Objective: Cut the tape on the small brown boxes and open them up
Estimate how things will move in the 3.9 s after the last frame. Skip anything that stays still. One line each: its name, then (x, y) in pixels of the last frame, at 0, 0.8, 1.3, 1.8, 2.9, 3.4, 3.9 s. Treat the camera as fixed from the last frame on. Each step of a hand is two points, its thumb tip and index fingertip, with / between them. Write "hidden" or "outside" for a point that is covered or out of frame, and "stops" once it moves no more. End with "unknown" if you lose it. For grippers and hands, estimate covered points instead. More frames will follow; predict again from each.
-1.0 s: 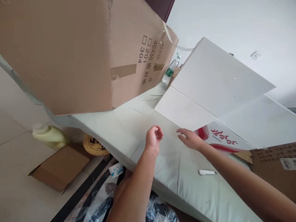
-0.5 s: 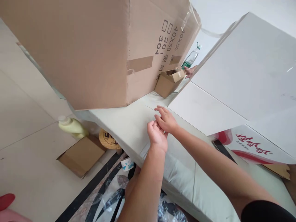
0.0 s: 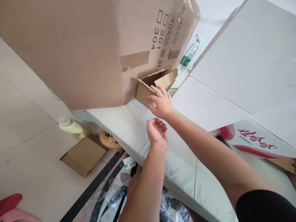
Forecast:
small brown cardboard box with clear tape: (155, 88) (223, 186) (266, 187) (275, 186) (261, 177) (259, 179) (256, 180)
left hand: (155, 120)/(157, 122) (183, 122)/(185, 124) (228, 143)/(218, 133) unknown
right hand: (151, 104)/(147, 98) outside outside (290, 216)/outside (262, 192)/(259, 189) (282, 202)/(279, 190) (278, 203)/(265, 188)

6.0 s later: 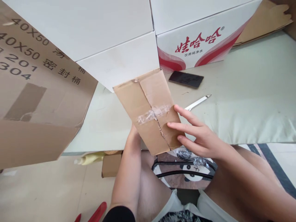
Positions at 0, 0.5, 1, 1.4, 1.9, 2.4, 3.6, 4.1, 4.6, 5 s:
small brown cardboard box with clear tape: (150, 113) (173, 107) (166, 111) (162, 112) (163, 113) (164, 112) (165, 113) (171, 113) (184, 119) (181, 118)
white utility knife: (197, 102) (197, 102) (197, 102) (197, 102) (197, 102) (197, 102) (193, 105) (235, 87) (225, 106) (213, 126)
right hand: (180, 136)/(167, 125) (193, 123)/(182, 109) (181, 126)/(172, 115) (178, 129)/(169, 119) (179, 128)/(169, 119) (178, 128)/(169, 120) (197, 109)/(190, 102) (208, 100)/(203, 94) unknown

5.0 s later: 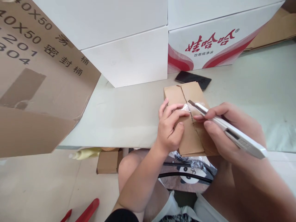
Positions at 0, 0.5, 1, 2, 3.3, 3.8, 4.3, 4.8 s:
white utility knife: (229, 129) (220, 131) (221, 131) (227, 139) (266, 129) (209, 110) (216, 114) hidden
left hand: (183, 122)/(190, 117) (182, 122)/(190, 118) (183, 121)/(189, 117) (182, 121)/(189, 117) (184, 120)/(185, 114) (182, 119)/(185, 114) (178, 118)/(184, 114) (174, 113)/(179, 110)
right hand: (203, 121)/(202, 120) (201, 124)/(200, 126) (201, 122)/(200, 124) (201, 124)/(205, 131) (260, 120)/(251, 128) (206, 112)/(205, 106) (216, 107)/(208, 98) (203, 138)/(198, 112)

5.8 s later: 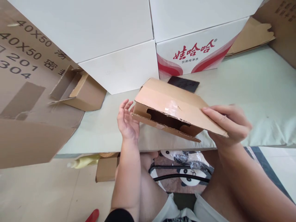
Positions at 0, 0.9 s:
small brown cardboard box with clear tape: (172, 110) (163, 110)
left hand: (120, 108)/(127, 101) (148, 118)/(138, 105)
right hand: (206, 113)/(200, 109) (190, 114)/(189, 102)

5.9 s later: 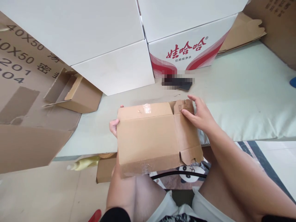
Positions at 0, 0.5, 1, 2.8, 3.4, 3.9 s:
small brown cardboard box with clear tape: (157, 137) (163, 134) (167, 123) (236, 37) stops
right hand: (182, 110)/(186, 97) (185, 107)/(185, 104) (193, 108)/(194, 105) unknown

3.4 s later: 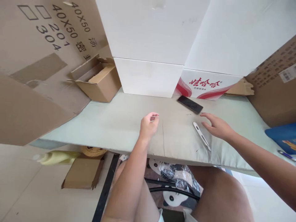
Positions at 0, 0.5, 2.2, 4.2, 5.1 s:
small brown cardboard box with notched flaps: (97, 80) (97, 80) (172, 137) (176, 147) (178, 147)
left hand: (157, 117)/(159, 117) (128, 111)/(130, 112) (168, 109)/(159, 105) (164, 109)/(159, 109) (170, 112)/(165, 108)
right hand: (201, 122)/(198, 117) (138, 108)/(133, 104) (217, 155)/(209, 159) (234, 170)/(195, 156) (236, 179)/(190, 162)

